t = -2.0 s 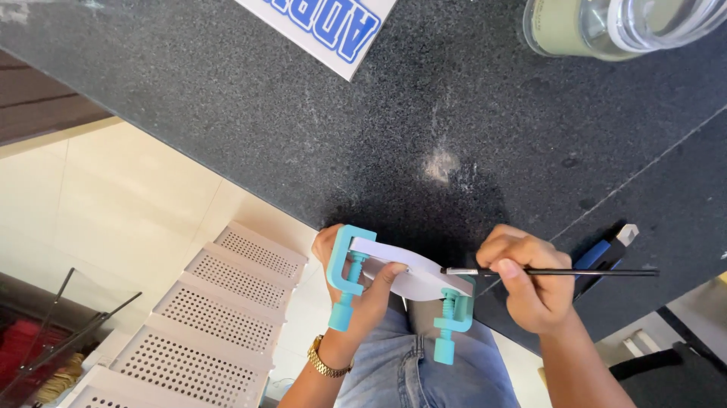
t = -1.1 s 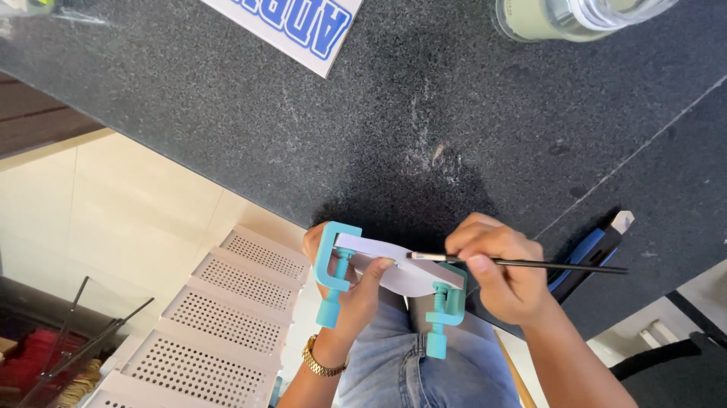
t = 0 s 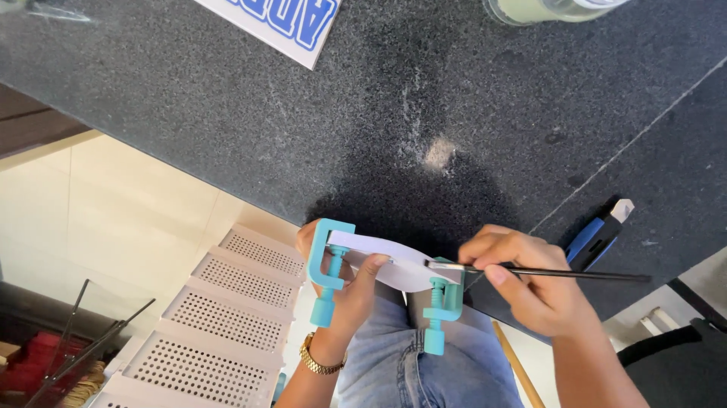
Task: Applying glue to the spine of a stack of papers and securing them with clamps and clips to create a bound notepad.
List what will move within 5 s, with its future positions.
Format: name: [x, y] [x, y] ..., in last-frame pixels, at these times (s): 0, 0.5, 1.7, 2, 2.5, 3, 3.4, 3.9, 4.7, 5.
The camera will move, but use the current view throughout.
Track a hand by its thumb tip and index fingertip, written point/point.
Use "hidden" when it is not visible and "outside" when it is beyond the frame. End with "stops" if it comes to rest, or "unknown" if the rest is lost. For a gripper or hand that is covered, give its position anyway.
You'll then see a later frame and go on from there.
white paper stack with teal clamps: [395, 263] [396, 262] [398, 259] [399, 260] [398, 258] [397, 260] [397, 263] [392, 266] [388, 276] [388, 274]
thin black paintbrush: [538, 272] [564, 269] [587, 281] [574, 279] [579, 270] [582, 279] [547, 274] [549, 271] [499, 260] [497, 260]
left hand: [384, 255]/[339, 228] [387, 253]/[341, 228] [387, 250]/[341, 231] [387, 248]/[340, 233] [385, 248]/[344, 235] [384, 248]/[339, 228] [380, 243]/[341, 224] [378, 259]/[328, 229] [374, 277]/[341, 249] [371, 270]/[342, 252]
right hand: [493, 266]/[477, 268] [516, 261]/[502, 267] [539, 275]/[521, 270] [528, 273]/[510, 267] [541, 266]/[526, 266] [538, 271]/[520, 271] [498, 261]/[480, 257] [504, 264]/[485, 267] [494, 265]/[475, 263] [478, 263]/[463, 257]

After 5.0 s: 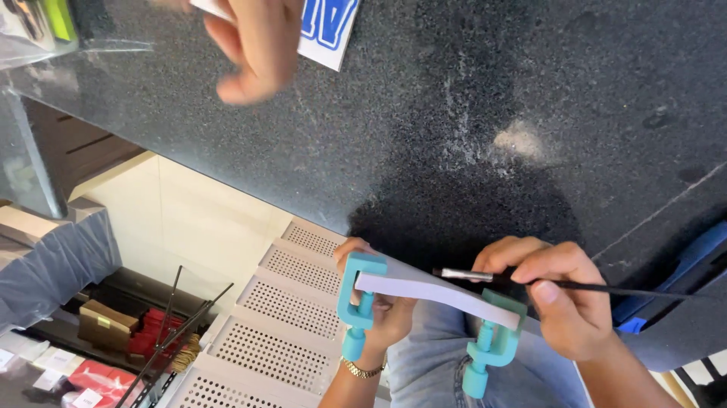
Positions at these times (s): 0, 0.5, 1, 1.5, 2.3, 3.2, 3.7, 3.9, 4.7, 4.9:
thin black paintbrush: [568, 286] [556, 295] [553, 301] [569, 307] [598, 316] [596, 326] [594, 337] [611, 346] [467, 42] [477, 32]
left hand: [412, 289]/[381, 266] [407, 276]/[385, 267] [404, 278]/[380, 264] [401, 275]/[382, 264] [399, 276]/[378, 262] [400, 279]/[376, 263] [397, 280]/[374, 264] [395, 286]/[373, 268] [394, 285]/[363, 253] [398, 282]/[369, 251]
right hand: [543, 288]/[522, 279] [500, 291]/[477, 285] [504, 298]/[482, 291] [521, 302]/[502, 296] [561, 311]/[539, 308] [545, 318]/[524, 313] [541, 332]/[522, 321] [547, 336]/[529, 326] [454, 26]/outside [478, 48]/outside

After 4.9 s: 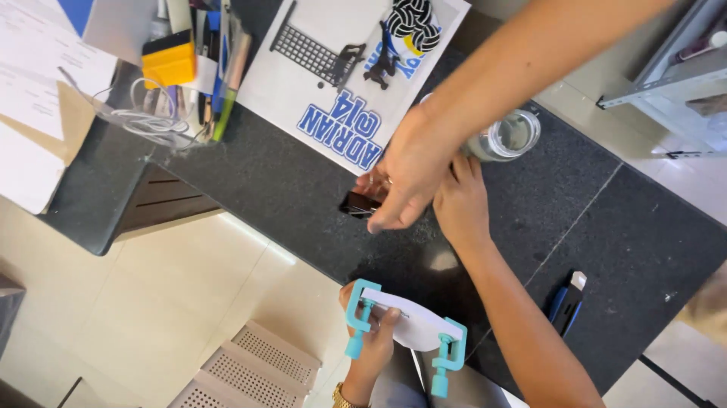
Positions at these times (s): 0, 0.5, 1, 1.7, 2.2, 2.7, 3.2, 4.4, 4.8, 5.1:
white paper stack with teal clamps: [411, 320] [409, 322] [410, 317] [411, 315] [410, 317] [411, 319] [410, 319] [412, 322] [411, 326] outside
left hand: [394, 307]/[373, 289] [392, 310]/[366, 291] [380, 300]/[364, 290] [381, 311]/[363, 292] [385, 306]/[366, 293] [385, 302]/[366, 299] [385, 300]/[369, 301] [388, 303]/[367, 304] [365, 321]/[368, 308] [355, 390]/[370, 390]
right hand: [444, 176]/[435, 150] [482, 344]/[482, 308] [425, 324]/[447, 311] [425, 325]/[455, 306] [430, 328]/[458, 304] [430, 328]/[455, 309] [430, 330]/[456, 310] [428, 330]/[456, 315] [426, 343]/[455, 332] outside

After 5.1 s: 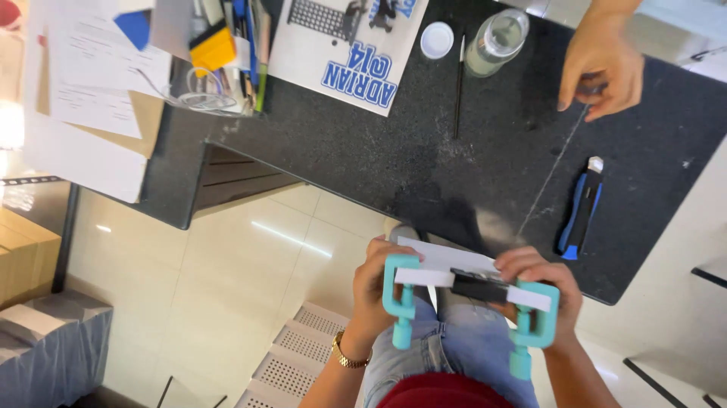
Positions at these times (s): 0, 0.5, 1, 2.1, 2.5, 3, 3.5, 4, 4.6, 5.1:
white paper stack with teal clamps: [468, 278] outside outside outside outside outside outside outside [536, 367] outside
left hand: [407, 270]/[418, 263] outside outside outside outside outside [402, 312]/[408, 348] outside outside outside
right hand: [494, 305]/[519, 278] outside outside [686, 391]/[686, 378] outside/[678, 389] outside/[655, 362] outside/[649, 397] outside [627, 323]/[627, 324] outside

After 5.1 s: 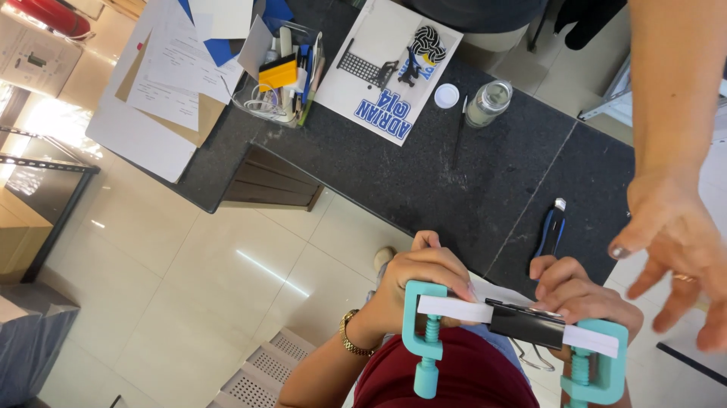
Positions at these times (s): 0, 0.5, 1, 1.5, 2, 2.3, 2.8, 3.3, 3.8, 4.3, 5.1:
white paper stack with teal clamps: [509, 311] [467, 267] [453, 260] [449, 266] [464, 261] [500, 312] [529, 324] [527, 331] [523, 327] [507, 314] [478, 292]
left hand: [468, 323]/[470, 299] [453, 256]/[446, 242] [435, 236]/[427, 206] [434, 242]/[419, 205] [438, 262]/[412, 213] [448, 341]/[426, 296] [439, 402]/[464, 306] [472, 368]/[484, 359] [475, 361]/[478, 360] [458, 349]/[470, 341] [447, 329]/[458, 316]
right hand: [559, 328]/[556, 321] [567, 131]/[583, 105] [485, 240]/[489, 220] [477, 242]/[487, 233] [490, 265]/[500, 239] [523, 339]/[541, 316] [584, 335]/[591, 332] [611, 391]/[596, 362] [610, 393]/[591, 363] [566, 361]/[560, 323] [531, 325]/[525, 306]

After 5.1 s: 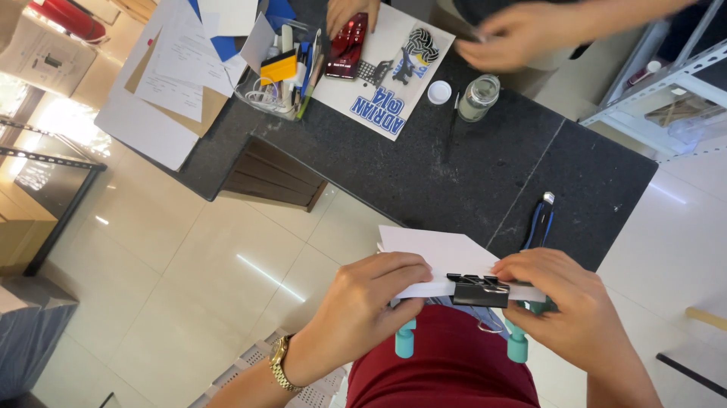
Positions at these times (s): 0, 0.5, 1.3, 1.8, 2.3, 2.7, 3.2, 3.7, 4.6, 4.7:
white paper stack with teal clamps: [460, 272] [462, 270] [536, 180] stops
left hand: [421, 292]/[431, 277] [424, 294]/[429, 254] [352, 260]/[345, 257] [377, 250]/[381, 249] [357, 272]/[352, 277] [340, 291]/[347, 296] [354, 280]/[349, 284] [348, 278]/[353, 280] [358, 260]/[356, 257] [350, 252]/[348, 245]
right hand: [506, 298]/[500, 277] [507, 294]/[504, 272] [584, 214]/[618, 158] [583, 269]/[590, 262] [570, 280]/[589, 283] [568, 279]/[579, 283] [566, 277]/[575, 283] [566, 277]/[570, 283] [578, 282]/[574, 285] [581, 285]/[573, 286]

